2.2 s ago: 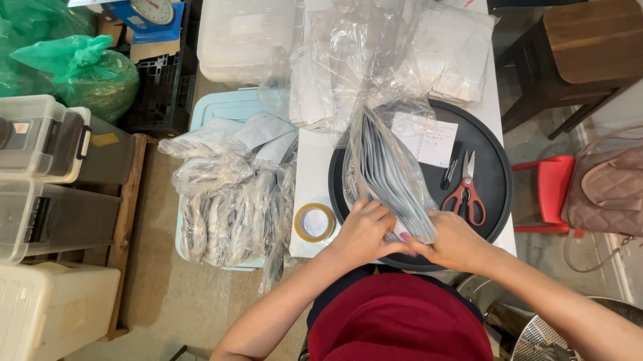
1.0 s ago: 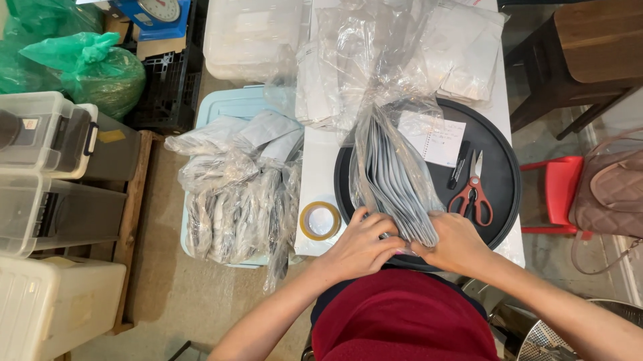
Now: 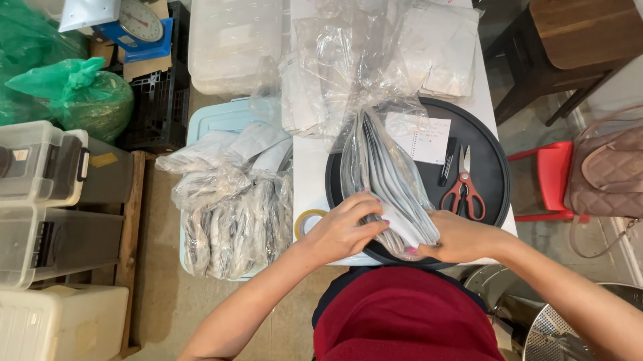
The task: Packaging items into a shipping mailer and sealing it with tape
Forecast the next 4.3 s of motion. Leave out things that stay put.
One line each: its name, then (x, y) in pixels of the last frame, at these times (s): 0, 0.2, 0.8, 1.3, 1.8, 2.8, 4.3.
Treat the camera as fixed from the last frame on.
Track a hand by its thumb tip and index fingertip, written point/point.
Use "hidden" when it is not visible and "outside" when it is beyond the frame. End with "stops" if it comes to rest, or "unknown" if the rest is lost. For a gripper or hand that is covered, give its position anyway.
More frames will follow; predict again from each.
left hand: (382, 229)/(388, 226) (385, 229)/(393, 218) (390, 230)/(390, 230) (393, 234)/(395, 227) (370, 170)/(369, 141) (368, 137)/(368, 116) (386, 202)/(386, 190)
right hand: (411, 246)/(422, 241) (404, 243)/(421, 240) (414, 247)/(424, 243) (409, 248)/(418, 239) (415, 228)/(414, 225) (410, 225)/(425, 243) (400, 232)/(398, 225)

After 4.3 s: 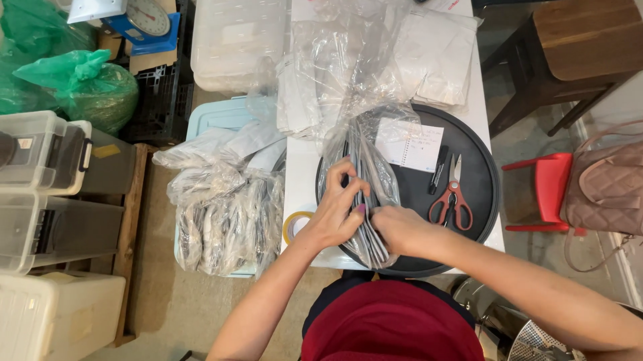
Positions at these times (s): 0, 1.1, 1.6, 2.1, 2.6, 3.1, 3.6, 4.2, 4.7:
clear plastic bag of flat white pouches: (362, 193) (362, 195) (361, 193) (358, 199) (343, 198) (343, 196) (345, 195) stops
left hand: (362, 209)/(363, 197) (384, 217)/(375, 196) (383, 211)/(370, 195) (378, 217)/(364, 203) (345, 226)/(337, 209) (344, 222)/(341, 210) (344, 220)/(352, 193) (346, 204)/(352, 171) (350, 208)/(354, 176)
right hand: (381, 239)/(380, 231) (374, 215)/(379, 211) (375, 225)/(372, 216) (374, 246)/(379, 234) (364, 233)/(367, 235) (360, 226)/(363, 227) (356, 226)/(362, 226) (353, 230)/(367, 226) (357, 213)/(363, 210)

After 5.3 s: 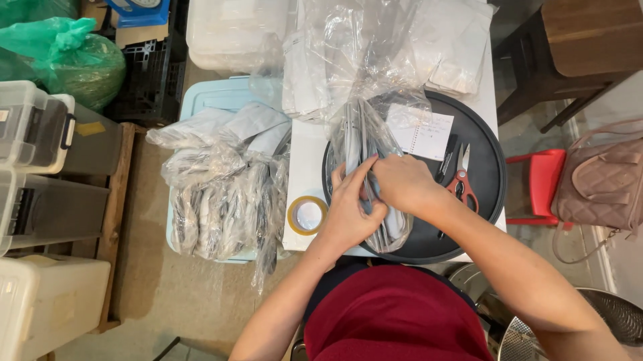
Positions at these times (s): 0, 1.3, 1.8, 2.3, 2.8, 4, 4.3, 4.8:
clear plastic bag of flat white pouches: (370, 174) (380, 171) (383, 171) (385, 168) (383, 172) (386, 170) (385, 170) (393, 172)
left hand: (377, 203)/(377, 157) (384, 195)/(389, 157) (384, 192)/(394, 156) (382, 188)/(392, 151) (375, 192)/(387, 155) (371, 187)/(383, 150) (376, 189)/(385, 151) (382, 191)/(389, 151)
right hand: (384, 191)/(386, 180) (398, 205)/(398, 202) (399, 212)/(403, 211) (403, 209)/(411, 198) (398, 226)/(401, 226) (401, 204)/(412, 209) (392, 196)/(403, 200) (412, 196)/(422, 204)

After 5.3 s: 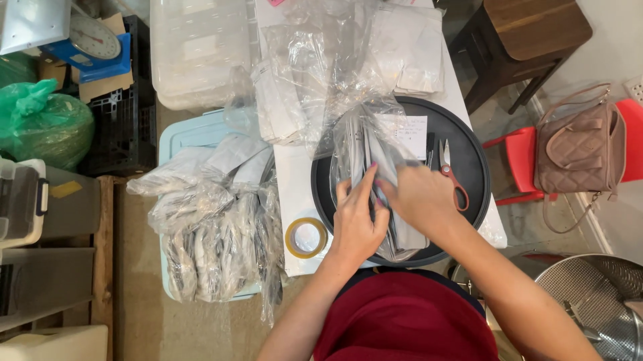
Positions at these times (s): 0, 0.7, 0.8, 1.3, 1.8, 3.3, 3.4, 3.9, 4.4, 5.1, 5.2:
clear plastic bag of flat white pouches: (378, 185) (374, 182) (376, 183) (379, 186) (377, 184) (388, 188) (391, 191) (393, 191) (392, 191) (376, 190) (373, 188)
left hand: (376, 202)/(374, 165) (374, 203)/(375, 167) (374, 201)/(374, 166) (371, 199)/(372, 164) (372, 199)/(370, 165) (378, 207)/(377, 173) (381, 207)/(379, 175) (377, 196)/(373, 186) (377, 183)/(374, 169) (376, 186)/(361, 177) (375, 183)/(360, 176)
right hand: (382, 182)/(401, 184) (381, 186)/(395, 186) (377, 186)/(392, 193) (391, 181)/(408, 189) (379, 178)/(392, 181) (397, 158)/(413, 163) (403, 160)/(419, 167) (386, 161)/(403, 152) (400, 175)/(410, 164) (381, 178)/(391, 175) (376, 175)/(386, 174)

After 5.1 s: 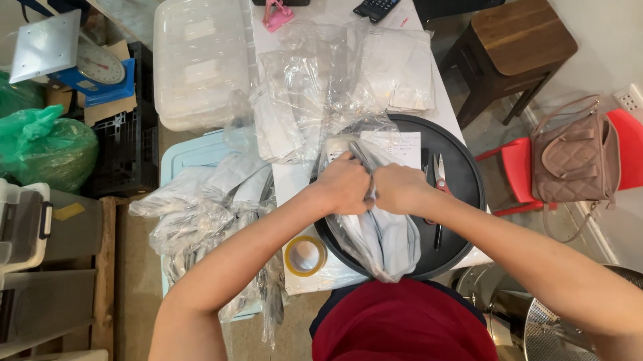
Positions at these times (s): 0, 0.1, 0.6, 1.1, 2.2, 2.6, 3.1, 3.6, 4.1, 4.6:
clear plastic bag of flat white pouches: (372, 209) (369, 206) (361, 208) (363, 205) (361, 200) (368, 195) (380, 196) (378, 194) (382, 199) (378, 206)
left hand: (372, 204)/(357, 195) (370, 201)/(356, 194) (370, 205)/(353, 203) (378, 245)/(361, 243) (393, 266)/(392, 264) (400, 255)/(394, 258) (426, 258)/(422, 258) (418, 251)/(415, 246) (424, 260)/(420, 268) (427, 274)/(422, 285)
right hand: (377, 197)/(386, 193) (372, 193)/(381, 191) (372, 194)/(380, 191) (382, 229)/(395, 236) (378, 226)/(389, 230) (389, 224)/(402, 222) (416, 228)/(423, 223) (409, 229)/(422, 226) (418, 256)/(432, 236) (423, 266)/(437, 256)

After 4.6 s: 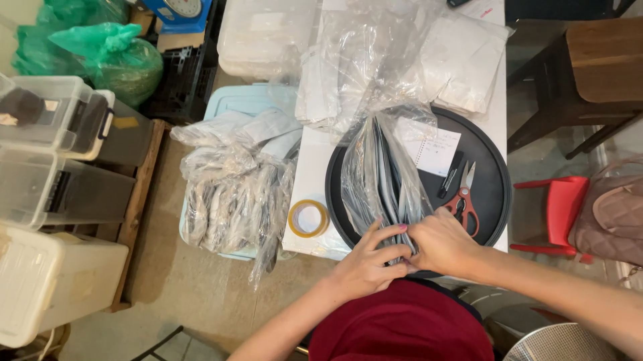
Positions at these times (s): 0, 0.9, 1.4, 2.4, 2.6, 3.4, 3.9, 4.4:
clear plastic bag of flat white pouches: (385, 187) (385, 192) (387, 192) (384, 192) (385, 192) (385, 191) (383, 193) (381, 201)
left hand: (408, 263)/(400, 271) (404, 246)/(405, 209) (398, 202)/(398, 201) (393, 222)/(393, 223) (393, 198)/(400, 190) (375, 188)/(385, 180) (395, 195)/(395, 190) (384, 218)/(385, 223)
right hand: (411, 258)/(427, 253) (405, 256)/(411, 247) (404, 257)/(422, 256) (401, 223)/(414, 237) (410, 235)/(408, 235) (383, 220)/(397, 213) (389, 235)/(405, 247) (392, 269)/(405, 265)

